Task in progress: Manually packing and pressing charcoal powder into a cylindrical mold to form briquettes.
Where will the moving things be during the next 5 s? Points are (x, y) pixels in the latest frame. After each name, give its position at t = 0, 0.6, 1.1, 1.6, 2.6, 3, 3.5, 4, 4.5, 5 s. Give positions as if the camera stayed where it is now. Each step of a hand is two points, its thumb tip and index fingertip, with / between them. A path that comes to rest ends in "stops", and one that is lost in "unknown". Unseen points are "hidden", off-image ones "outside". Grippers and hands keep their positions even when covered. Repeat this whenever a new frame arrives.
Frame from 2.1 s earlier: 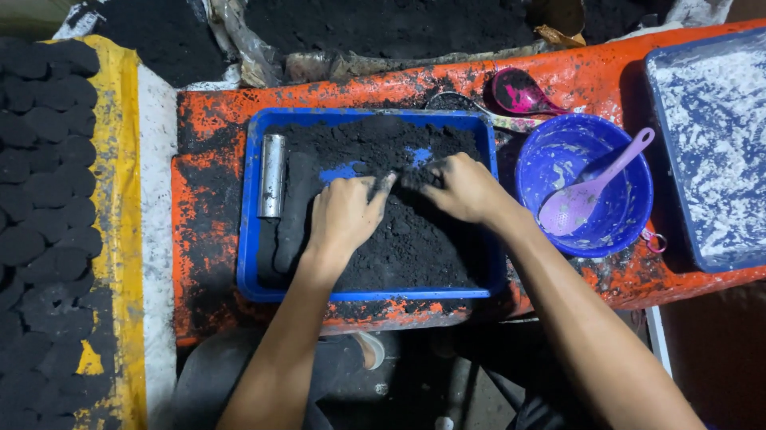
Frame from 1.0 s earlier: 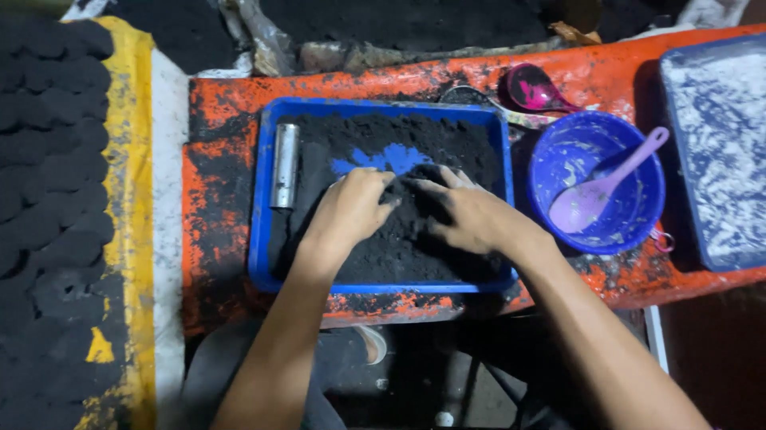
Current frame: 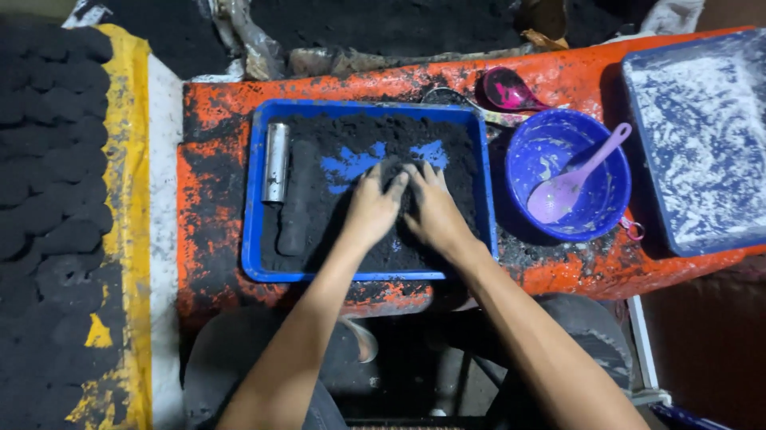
left hand: (403, 172)/(397, 162) (385, 164)/(380, 167) (375, 166)/(362, 146) (392, 179)/(384, 182) (381, 191)/(382, 174) (403, 219)/(401, 167) (404, 216)/(419, 185) (392, 173)/(373, 154) (390, 169)/(386, 151) (416, 177)/(378, 145)
right hand: (404, 217)/(403, 166) (426, 186)/(418, 156) (419, 185)/(414, 158) (414, 188)/(421, 185) (420, 191)/(415, 174) (431, 187)/(441, 188) (431, 186)/(427, 164) (400, 243)/(380, 190) (429, 170)/(426, 158) (397, 225)/(398, 162)

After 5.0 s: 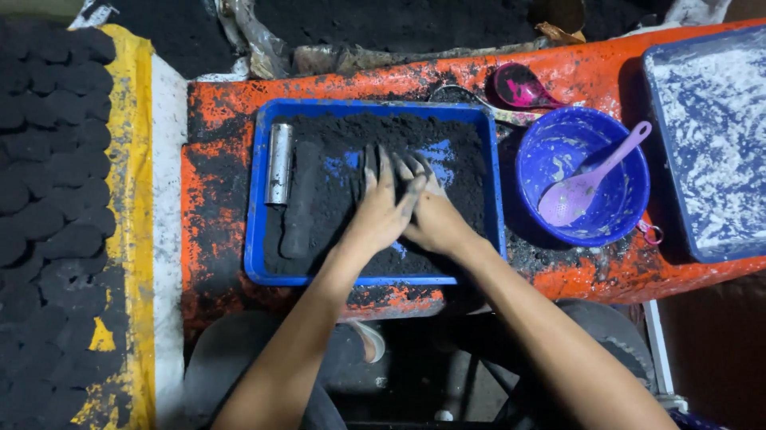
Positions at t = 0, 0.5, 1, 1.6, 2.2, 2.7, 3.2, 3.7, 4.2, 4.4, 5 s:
left hand: (425, 180)/(387, 146) (397, 158)/(393, 157) (402, 182)/(402, 172) (392, 179)/(385, 158) (389, 213)/(401, 178) (393, 186)/(390, 160) (397, 181)/(387, 180) (385, 189)/(383, 175) (385, 183)/(386, 156) (389, 187)/(390, 161) (412, 207)/(423, 196)
right hand: (405, 227)/(407, 164) (423, 168)/(420, 159) (436, 174)/(428, 145) (437, 187)/(429, 167) (436, 228)/(419, 185) (427, 197)/(418, 168) (434, 194)/(423, 161) (422, 226)/(413, 165) (440, 173)/(439, 158) (436, 171)/(433, 160) (444, 167)/(443, 153)

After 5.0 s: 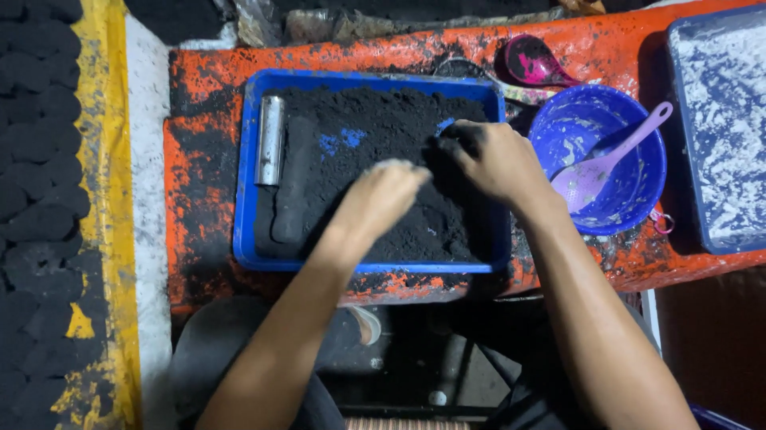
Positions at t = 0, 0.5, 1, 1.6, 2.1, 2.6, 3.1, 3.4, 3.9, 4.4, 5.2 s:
left hand: (412, 189)/(424, 178) (395, 168)/(397, 146) (398, 167)/(397, 140) (387, 249)/(354, 217) (377, 246)/(375, 200) (371, 219)/(364, 195) (371, 220)/(363, 180) (353, 237)/(343, 187) (343, 237)/(345, 217) (380, 222)/(377, 206) (400, 247)/(409, 208)
right hand: (448, 146)/(447, 131) (468, 228)/(475, 234) (457, 203)/(466, 210) (469, 261)/(487, 216) (438, 223)/(429, 176) (457, 192)/(459, 172) (479, 223)/(466, 193) (484, 231)/(473, 221) (486, 227)/(482, 231) (452, 241)/(464, 237) (445, 254)/(445, 208)

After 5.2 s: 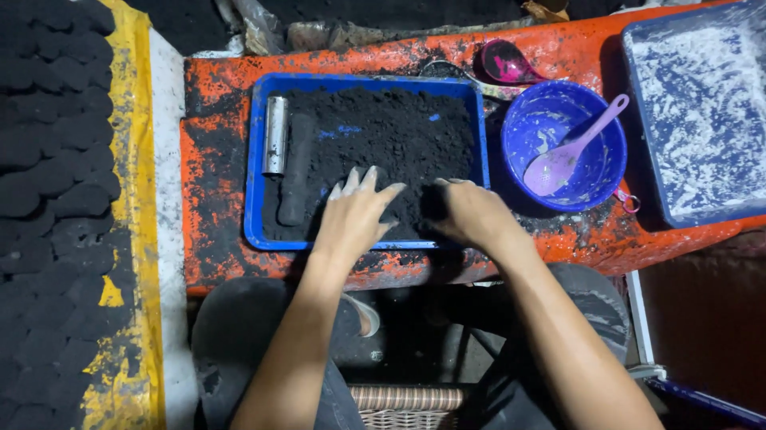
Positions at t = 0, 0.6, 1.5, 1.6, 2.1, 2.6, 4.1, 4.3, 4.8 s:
left hand: (391, 226)/(398, 190) (372, 203)/(381, 172) (384, 181)/(383, 165) (383, 175)/(376, 164) (379, 176)/(380, 166) (383, 163)/(375, 153) (372, 177)/(367, 160) (371, 186)/(358, 162) (366, 194)/(359, 173)
right hand: (431, 229)/(430, 189) (425, 197)/(426, 168) (413, 194)/(416, 161) (414, 223)/(408, 167) (419, 186)/(416, 163) (428, 158)/(434, 146) (422, 152)/(416, 143) (421, 160)/(420, 136) (428, 212)/(418, 182)

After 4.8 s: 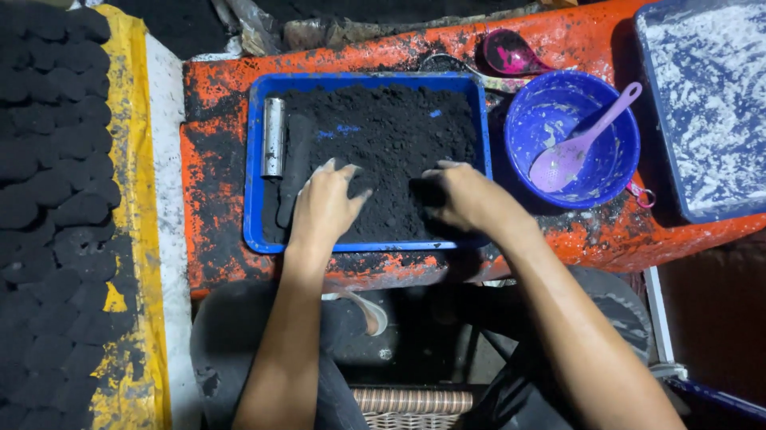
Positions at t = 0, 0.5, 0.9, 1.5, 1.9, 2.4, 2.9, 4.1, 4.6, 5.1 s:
left hand: (365, 193)/(357, 171) (373, 185)/(364, 168) (377, 186)/(358, 157) (406, 236)/(389, 164) (380, 200)/(382, 159) (344, 188)/(342, 171) (352, 181)/(346, 166) (370, 196)/(362, 168) (371, 177)/(364, 166) (359, 164)/(359, 158)
right hand: (427, 210)/(418, 179) (401, 178)/(406, 177) (424, 228)/(421, 220) (435, 187)/(430, 141) (419, 198)/(409, 162) (460, 192)/(460, 190) (447, 189)/(451, 184) (434, 153)/(432, 137) (496, 108)/(495, 110) (481, 124)/(480, 115)

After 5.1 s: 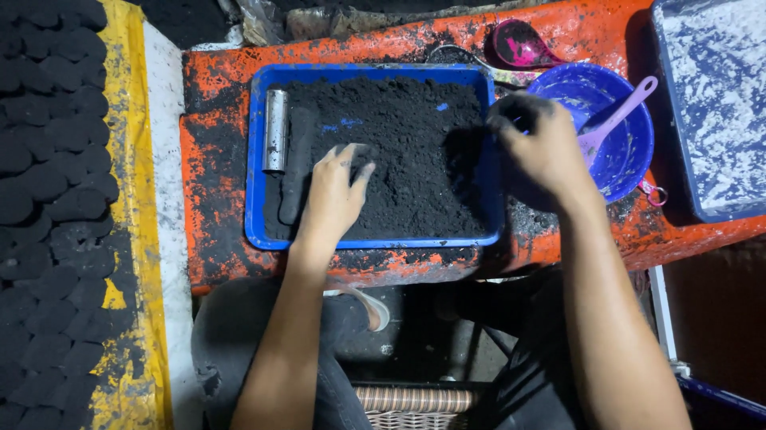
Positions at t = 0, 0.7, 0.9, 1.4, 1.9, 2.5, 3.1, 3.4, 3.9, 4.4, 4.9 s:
left hand: (365, 160)/(365, 154) (373, 168)/(370, 168) (371, 165)/(370, 165) (364, 163)/(359, 146) (338, 139)/(338, 129) (341, 143)/(332, 127) (407, 183)/(381, 128) (426, 176)/(394, 144) (374, 146)/(358, 132) (388, 156)/(373, 142) (376, 143)/(337, 114)
right hand: (492, 119)/(490, 111) (452, 143)/(448, 126) (409, 154)/(403, 133) (403, 216)/(387, 156) (431, 132)/(429, 124) (413, 161)/(407, 138) (420, 187)/(427, 120) (417, 232)/(417, 138) (416, 148)/(416, 106) (430, 152)/(427, 138) (415, 225)/(398, 203)

